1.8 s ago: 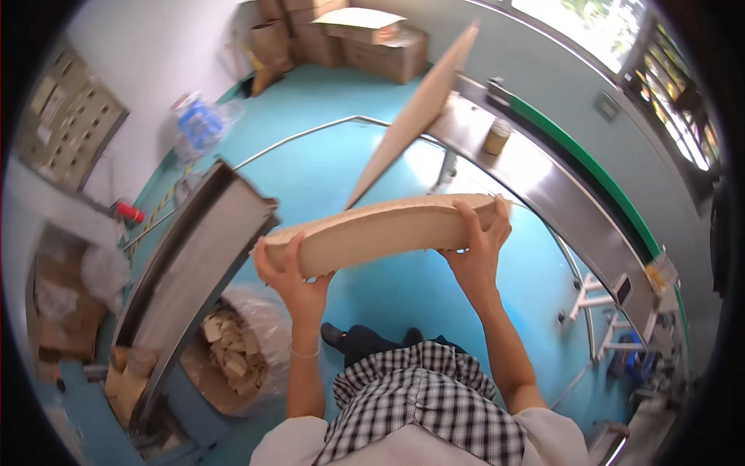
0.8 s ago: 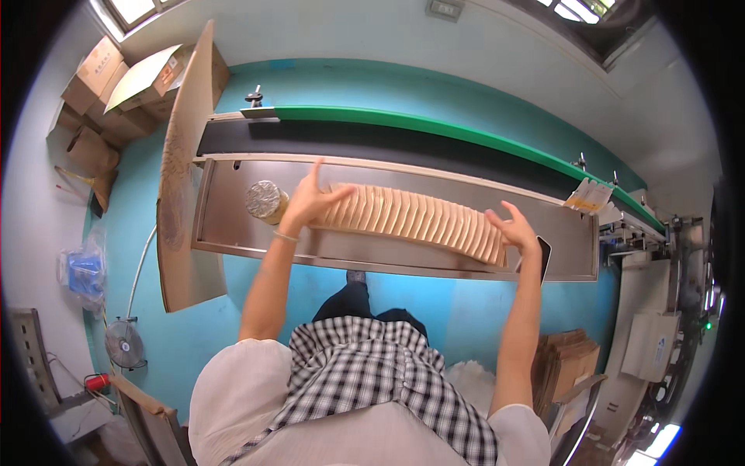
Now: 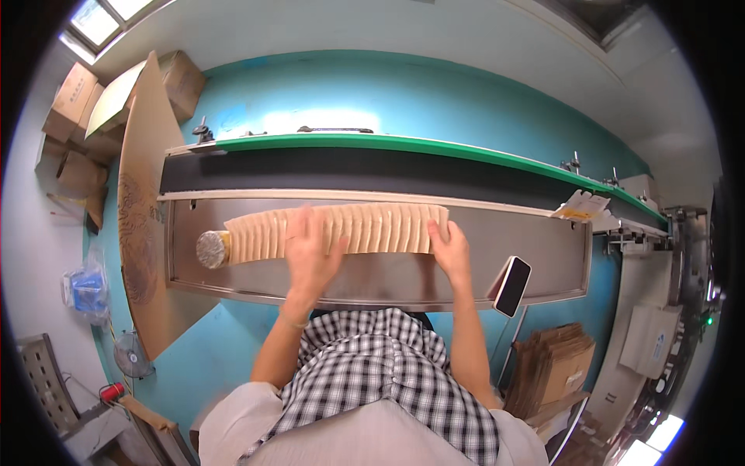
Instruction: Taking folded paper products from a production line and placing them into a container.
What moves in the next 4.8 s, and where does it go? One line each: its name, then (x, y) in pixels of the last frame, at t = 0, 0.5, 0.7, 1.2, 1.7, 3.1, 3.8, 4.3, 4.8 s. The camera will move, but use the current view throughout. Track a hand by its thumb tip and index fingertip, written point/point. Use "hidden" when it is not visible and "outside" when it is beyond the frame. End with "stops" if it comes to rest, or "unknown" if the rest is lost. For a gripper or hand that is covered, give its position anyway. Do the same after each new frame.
long row of folded brown napkins: (340, 230) (321, 230) (314, 230) (310, 232) (302, 230) (288, 230) (280, 230) stops
small folded napkin stack: hidden (494, 186) (528, 168) (528, 168) (528, 168) hidden hidden hidden hidden
small folded napkin stack: hidden hidden (426, 220) (468, 177) (468, 177) (468, 177) hidden hidden hidden
small folded napkin stack: hidden hidden hidden hidden (462, 171) (526, 162) (526, 162) hidden hidden
small folded napkin stack: hidden hidden hidden hidden hidden (375, 205) (477, 155) stops
small folded napkin stack: hidden hidden hidden hidden hidden hidden (368, 206) (488, 149) (488, 149)
small folded napkin stack: hidden hidden hidden hidden hidden hidden hidden (374, 220) (425, 168)
left hand: (340, 243)/(320, 211) (427, 238)/(424, 206) (421, 241)/(422, 202) (412, 238)/(413, 200) (405, 239)/(408, 199) (380, 239)/(385, 198) (370, 240)/(376, 202) (363, 240)/(368, 200) (357, 239)/(360, 200)
right hand: (431, 223)/(441, 228) (464, 200)/(457, 201) (426, 215)/(428, 213) (437, 201)/(435, 204) (444, 195)/(437, 198) (390, 217)/(397, 214) (389, 219)/(391, 221) (369, 218)/(378, 215) (366, 211)/(375, 209)

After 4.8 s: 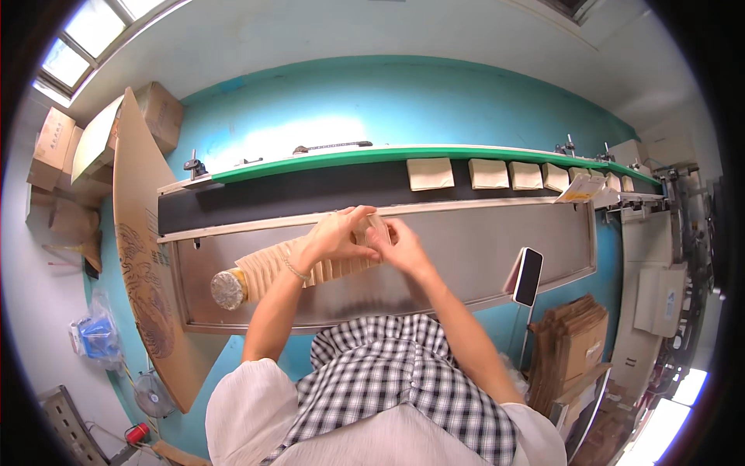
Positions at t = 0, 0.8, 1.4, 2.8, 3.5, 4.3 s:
long row of folded brown napkins: (291, 256) (284, 257) (282, 259) (299, 273) (295, 277) (289, 277)
small folded napkin stack: (377, 231) (447, 171) (447, 171) (447, 171) hidden hidden
small folded napkin stack: hidden (376, 235) (441, 171) (441, 171) (441, 171) hidden
small folded napkin stack: hidden hidden (368, 236) (458, 172) stops
small folded napkin stack: hidden hidden hidden (338, 238) (409, 173) (409, 173)
small folded napkin stack: hidden hidden hidden hidden (304, 247) (522, 178)
left hand: (375, 256)/(371, 215) (363, 256)/(357, 218) (354, 259)/(351, 218) (339, 260)/(336, 219) (330, 263)/(325, 223) (320, 268)/(313, 228)
right hand: (377, 225)/(385, 221) (371, 233)/(374, 231) (366, 236)/(366, 236) (344, 234)/(352, 233) (332, 242)/(342, 234) (327, 245)/(333, 240)

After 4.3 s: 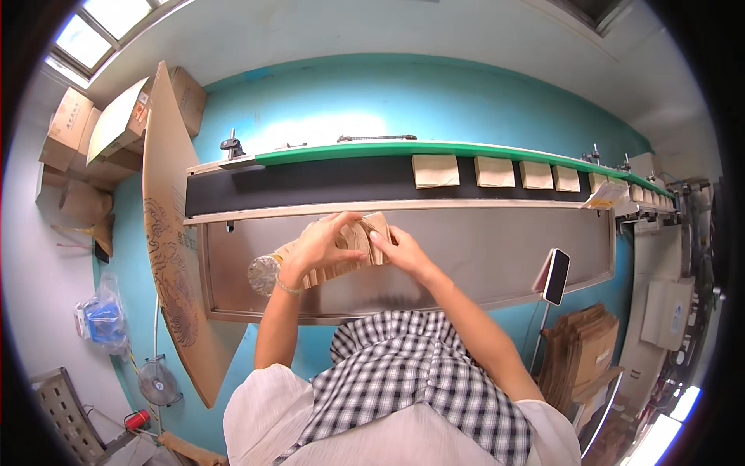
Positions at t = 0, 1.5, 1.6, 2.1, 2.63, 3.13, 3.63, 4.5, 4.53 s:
long row of folded brown napkins: (332, 266) (336, 249) (336, 251) (329, 254) (330, 252) (313, 256) (340, 256) (386, 235) (386, 234)
small folded napkin stack: (377, 234) (507, 172) (507, 172) (507, 172) (507, 172) hidden hidden hidden hidden
small folded napkin stack: hidden hidden hidden (357, 244) (379, 235) (590, 184) stops
small folded napkin stack: hidden hidden hidden hidden hidden hidden (338, 247) (605, 180) (605, 180)
left hand: (366, 258)/(358, 217) (354, 259)/(344, 222) (356, 260)/(345, 219) (349, 265)/(339, 221) (350, 265)/(340, 225) (332, 291)/(313, 280) (343, 282)/(310, 272) (410, 244)/(373, 214) (407, 244)/(371, 214)
right hand: (372, 235)/(374, 232) (455, 192)/(456, 196) (431, 205)/(431, 207) (355, 241)/(360, 238) (384, 232)/(382, 232) (334, 244)/(345, 232) (366, 251)/(367, 245) (420, 229)/(416, 234) (422, 227)/(419, 231)

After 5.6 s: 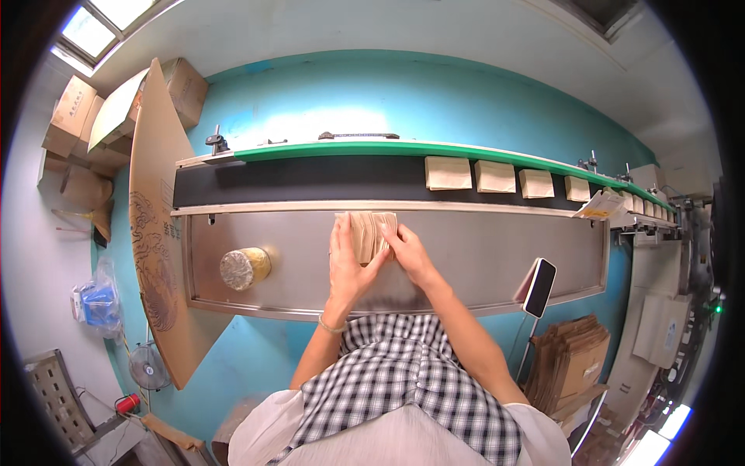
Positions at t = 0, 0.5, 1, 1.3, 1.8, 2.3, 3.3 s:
long row of folded brown napkins: (361, 235) (355, 234) (362, 235) (362, 236) (369, 235) (363, 235) (429, 179)
small folded napkin stack: (388, 231) (380, 240) (441, 168) stops
small folded napkin stack: hidden hidden (384, 231) (379, 228) (480, 179) stops
small folded napkin stack: hidden hidden hidden hidden hidden (393, 224) (479, 180)
left hand: (380, 248)/(347, 214) (371, 248)/(337, 212) (369, 242)/(345, 218) (377, 247)/(348, 221) (372, 242)/(354, 219) (380, 250)/(358, 222) (370, 288)/(381, 268)
right hand: (382, 228)/(378, 230) (379, 235)/(375, 250) (384, 224)/(388, 222) (377, 230)/(383, 229) (408, 209)/(405, 210) (397, 219)/(393, 223) (399, 305)/(399, 303)

